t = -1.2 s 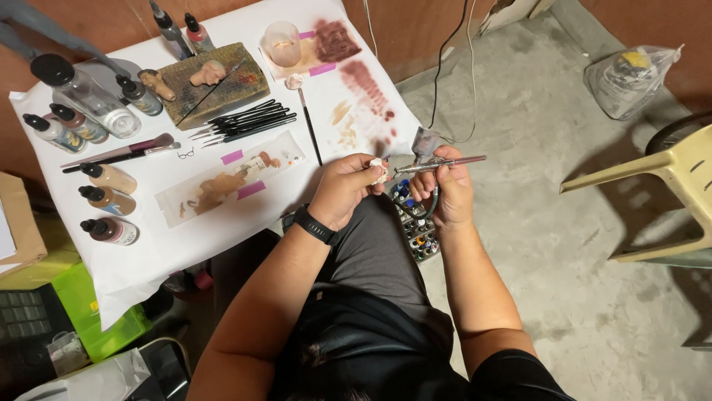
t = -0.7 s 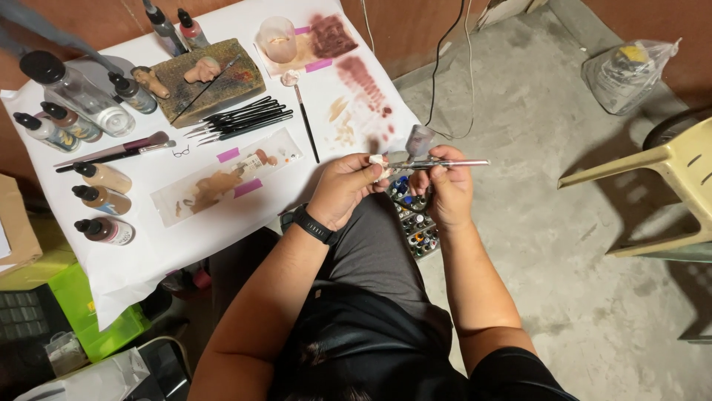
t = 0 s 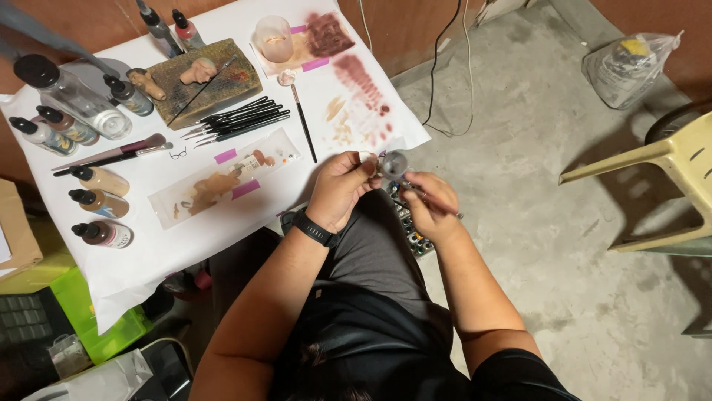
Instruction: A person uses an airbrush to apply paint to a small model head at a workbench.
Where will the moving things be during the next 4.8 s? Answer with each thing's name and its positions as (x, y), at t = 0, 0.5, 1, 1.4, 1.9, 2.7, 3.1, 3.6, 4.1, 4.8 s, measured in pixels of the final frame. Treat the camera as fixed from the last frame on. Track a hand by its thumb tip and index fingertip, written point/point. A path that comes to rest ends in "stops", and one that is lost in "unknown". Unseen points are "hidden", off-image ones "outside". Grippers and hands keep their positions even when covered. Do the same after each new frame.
silver airbrush with red handle: (413, 187) (409, 219) (423, 167) (425, 118) (418, 116) (423, 113) (434, 137) (401, 166) (405, 175) (407, 180)
crumpled white tissue wad: (366, 160) (359, 159) (356, 189) (306, 236) (306, 234) (310, 237) (235, 316) hidden hidden (134, 168)
left hand: (374, 161)/(374, 160) (364, 161)/(363, 157) (360, 189)/(358, 181) (308, 236)/(306, 236) (310, 234)/(309, 232) (315, 235)/(313, 233) (247, 311)/(245, 312) (143, 181)/(149, 189) (155, 149)/(156, 156) (220, 200)/(205, 208)
right hand: (402, 192)/(406, 176) (394, 208)/(397, 206) (417, 169)/(423, 157) (416, 121)/(417, 113) (411, 118)/(412, 109) (428, 117)/(429, 143) (429, 140)/(430, 124) (390, 167)/(383, 164) (392, 179)/(388, 176) (393, 186)/(390, 179)

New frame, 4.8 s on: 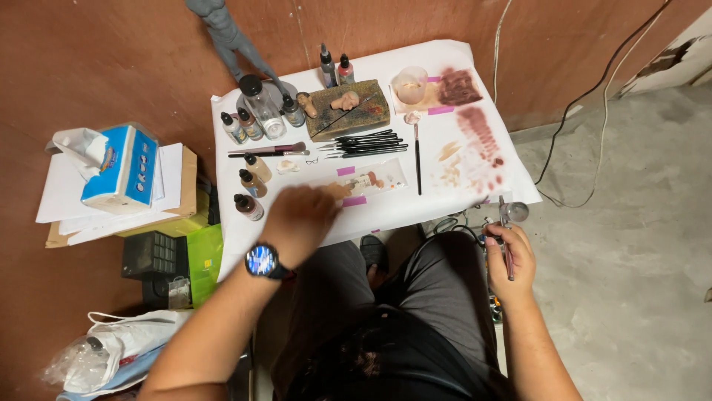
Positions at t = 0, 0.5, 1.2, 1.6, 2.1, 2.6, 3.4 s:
silver airbrush with red handle: (506, 235) (487, 253) (482, 257) (479, 259) (473, 260) stops
flesh-colored model head: (346, 101) (346, 101) (346, 101) (354, 86) (372, 135) (363, 136) (353, 132)
left hand: (337, 207)/(324, 210) (351, 164)/(353, 158) (332, 101)/(331, 106) (345, 97)/(343, 91) (379, 162)/(376, 158) (369, 162)/(370, 156) (361, 156)/(354, 157)
right hand: (489, 237)/(489, 230) (473, 252)/(477, 243) (470, 251)/(471, 244) (469, 252)/(471, 243) (463, 253)/(465, 246) stops

